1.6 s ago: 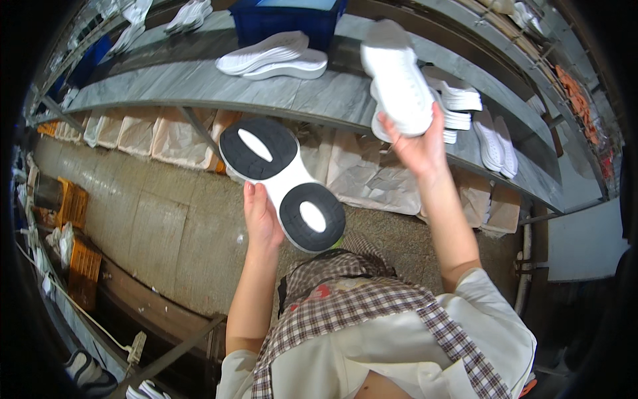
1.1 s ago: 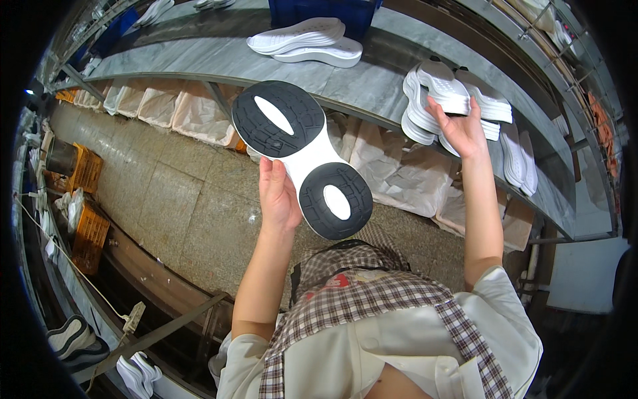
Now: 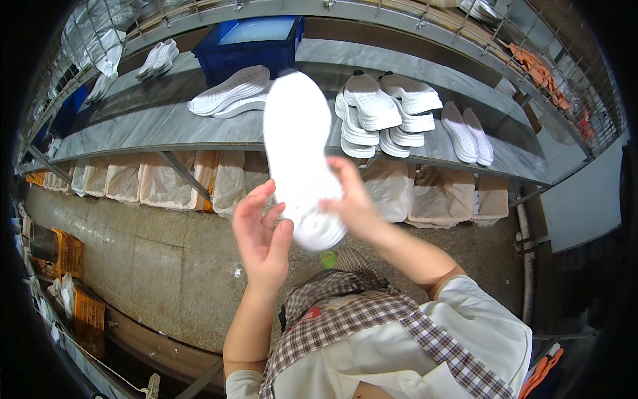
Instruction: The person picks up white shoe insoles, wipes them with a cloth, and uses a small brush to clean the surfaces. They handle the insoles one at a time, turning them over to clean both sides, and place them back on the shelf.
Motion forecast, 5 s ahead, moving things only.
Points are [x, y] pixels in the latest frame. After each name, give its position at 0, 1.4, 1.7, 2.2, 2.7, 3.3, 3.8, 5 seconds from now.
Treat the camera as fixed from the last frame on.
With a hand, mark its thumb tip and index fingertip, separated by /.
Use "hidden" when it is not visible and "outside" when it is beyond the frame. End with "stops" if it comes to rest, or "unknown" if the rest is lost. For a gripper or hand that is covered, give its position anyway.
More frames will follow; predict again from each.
white sole with black tread: [302, 160] [370, 98] stops
white sole with pale green tread: [168, 62] [168, 62] [168, 62] [168, 62] [168, 62] [168, 62] hidden [74, 189]
white perforated sole with pale green tread: [165, 54] [165, 54] [165, 54] [165, 54] [165, 54] [165, 54] hidden [67, 191]
left hand: [283, 221]/[259, 196] [226, 318]/[220, 311] [207, 343]/[206, 340] [178, 297]/[176, 294] [138, 244]/[139, 242] [109, 226]/[111, 223] [108, 207]/[109, 203] [67, 192]/[71, 186]
right hand: [314, 199]/[323, 159] [251, 275]/[237, 263] [225, 312]/[213, 302] [155, 223]/[154, 219] [149, 108]/[151, 103] [197, 63]/[201, 65] [200, 57]/[200, 59] [56, 172]/[57, 176]

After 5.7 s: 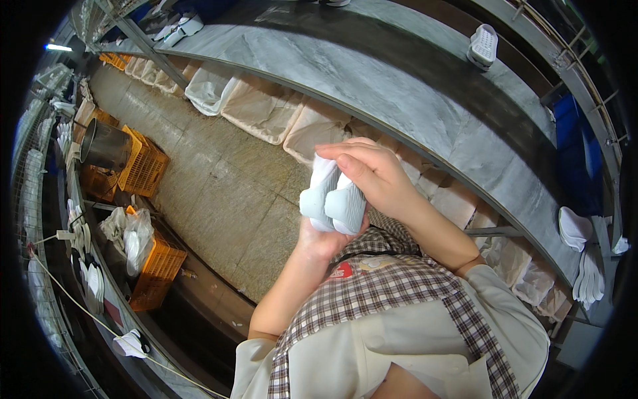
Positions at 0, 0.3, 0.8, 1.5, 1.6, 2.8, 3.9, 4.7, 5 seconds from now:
white sole with pale green tread: [347, 199] [342, 208] [343, 208] [321, 155] [321, 155] [325, 169] [296, 186] [274, 183] [280, 178]
white perforated sole with pale green tread: [318, 194] [312, 199] [312, 200] [282, 173] [281, 173] [293, 187] hidden [403, 122] [413, 134]
left hand: [319, 182]/[343, 175] [326, 181]/[350, 179] [325, 182]/[351, 180] [278, 173]/[299, 150] [279, 173]/[298, 149] [303, 181]/[274, 150] [264, 211]/[305, 163] [255, 222]/[289, 161] [285, 228]/[291, 164]
right hand: [339, 161]/[323, 152] [335, 169]/[325, 159] [340, 165]/[327, 153] [346, 171]/[329, 148] [346, 172]/[328, 148] [355, 176]/[340, 166] [355, 213]/[330, 187] [440, 162]/[398, 128] [452, 178]/[405, 141]

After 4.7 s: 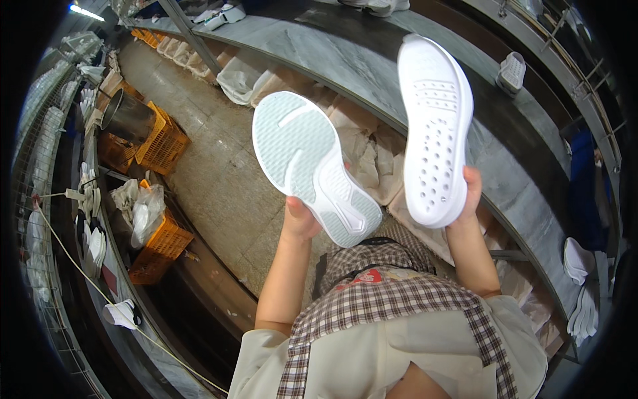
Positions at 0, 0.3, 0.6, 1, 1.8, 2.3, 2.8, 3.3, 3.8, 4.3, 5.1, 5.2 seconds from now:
white sole with pale green tread: [313, 168] [319, 164] [334, 163] [327, 165] [260, 171] [210, 154] [168, 99] [169, 69] [176, 54] [177, 54] [179, 54] [182, 51]
white perforated sole with pale green tread: [436, 132] [443, 144] [449, 151] [496, 159] [505, 164] stops
white enamel mug lid: hidden hidden hidden hidden [228, 5] [228, 5] [228, 5] [240, 8] [236, 24] stops
small white brush: hidden hidden hidden hidden hidden hidden [213, 17] [213, 17] [213, 17] [213, 17] [241, 1] [245, 7]
left hand: [290, 202]/[326, 152] [317, 212]/[327, 155] [334, 217]/[338, 159] [324, 210]/[332, 165] [247, 202]/[269, 165] [195, 171]/[212, 148] [156, 101]/[154, 100] [167, 72]/[169, 66] [175, 55]/[179, 50] [175, 55]/[178, 51] [178, 54]/[181, 49] [180, 51]/[184, 47]
right hand: [466, 171]/[431, 136] [474, 187]/[435, 149] [486, 193]/[445, 153] [510, 177]/[494, 163] [500, 157]/[504, 154] [238, 174]/[235, 158] [206, 55]/[206, 53] [243, 4]/[246, 1] [240, 21]/[242, 19] [212, 19]/[215, 19] outside [242, 3]/[246, 3]

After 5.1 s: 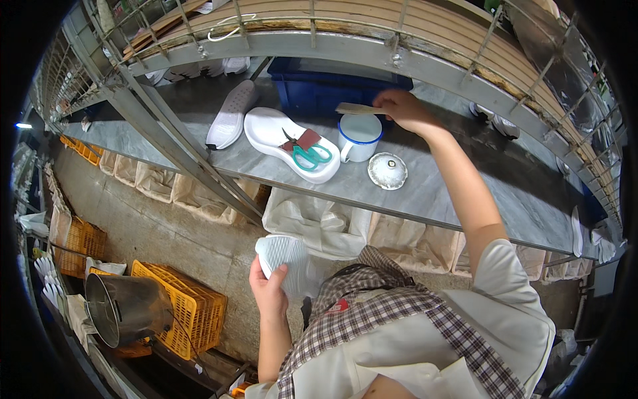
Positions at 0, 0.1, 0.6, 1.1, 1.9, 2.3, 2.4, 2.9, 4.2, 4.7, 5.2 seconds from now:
white sole with pale green tread: [285, 263] [293, 258] [299, 254] [304, 261] [305, 264] [301, 269] [303, 270] [297, 271] [298, 265] [294, 275] [292, 275]
small white brush: [361, 109] [372, 123] [375, 120] [294, 204] [296, 210] [295, 244] [292, 236] [287, 237] [288, 240] [296, 253] [297, 253]
left hand: [284, 267]/[271, 246] [288, 260]/[275, 239] [288, 253]/[278, 231] [288, 254]/[283, 236] [291, 255]/[284, 239] [285, 260]/[278, 243] [288, 260]/[281, 243] [284, 262]/[275, 246] [296, 263]/[287, 248] [283, 269]/[271, 248] [281, 268]/[270, 250]
right hand: [376, 107]/[373, 108] [384, 121]/[384, 120] [384, 129]/[385, 124] [315, 223]/[307, 211] [320, 224]/[313, 213] [320, 251]/[312, 240] [323, 248]/[314, 237] [316, 241]/[307, 230] [327, 258]/[318, 247] [332, 253]/[322, 241] [331, 261]/[321, 249]

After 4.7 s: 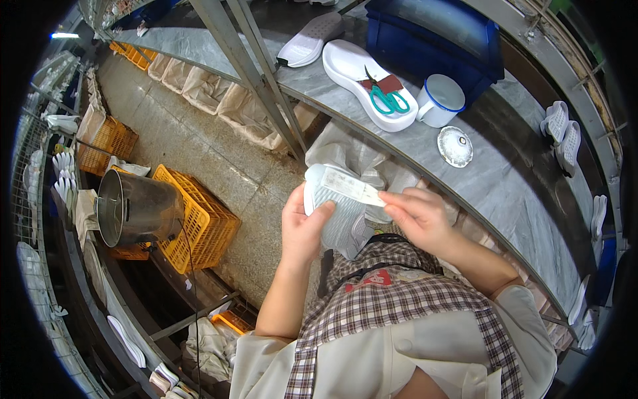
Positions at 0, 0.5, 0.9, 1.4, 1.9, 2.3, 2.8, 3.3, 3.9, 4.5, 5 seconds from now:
white sole with pale green tread: [338, 213] [336, 212] [333, 213] [335, 200] [333, 194] [324, 201] [330, 204] [319, 205] [339, 215] [476, 272] [562, 334]
small white brush: [355, 189] [355, 189] [353, 193] [347, 162] [346, 174] [347, 186] [409, 140] [447, 153] [450, 126] stops
left hand: [329, 203]/[322, 178] [328, 201]/[321, 178] [327, 208]/[320, 180] [332, 211]/[323, 180] [337, 209]/[330, 180] [333, 211]/[325, 181] [329, 214]/[323, 183] [297, 198]/[293, 169] [274, 181]/[294, 168] [475, 242]/[485, 235] [553, 304]/[552, 303]
right hand: [387, 203]/[382, 187] [383, 211]/[378, 194] [387, 206]/[381, 188] [381, 189]/[375, 172] [378, 198]/[373, 182] [381, 205]/[374, 187] [436, 163]/[412, 167] [451, 164]/[442, 160] [447, 182]/[449, 171] [492, 339]/[526, 326] [535, 352]/[532, 346]

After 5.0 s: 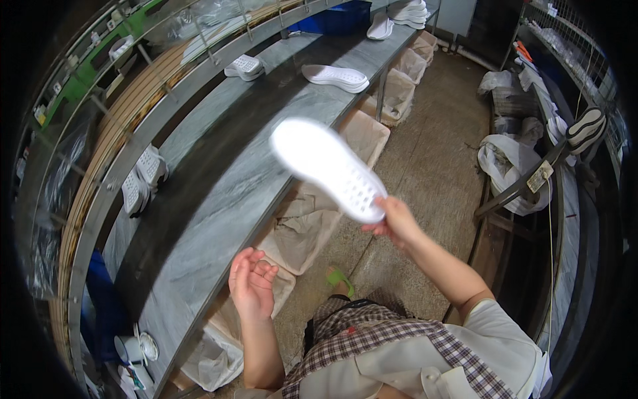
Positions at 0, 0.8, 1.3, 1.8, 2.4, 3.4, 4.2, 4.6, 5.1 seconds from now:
white sole with pale green tread: [328, 169] [334, 63] [338, 69] stops
stacked pair of white soles: [244, 68] hidden hidden hidden [312, 279] [334, 295] [322, 309] [317, 308] [320, 293]
left hand: [239, 262]/[248, 250] [264, 193]/[265, 190] [308, 188]/[309, 185] [338, 236]/[335, 234] [316, 287]/[301, 301] [341, 315]/[330, 290] [357, 322]/[323, 305] [370, 311]/[317, 307] [369, 293]/[328, 301]
right hand: [374, 199]/[368, 201] [361, 67]/[364, 79] [300, 64]/[304, 61] [253, 72]/[252, 75] [359, 237]/[313, 235] [359, 276]/[337, 288] [377, 256]/[331, 271] [380, 263]/[322, 275] [386, 267]/[321, 278]

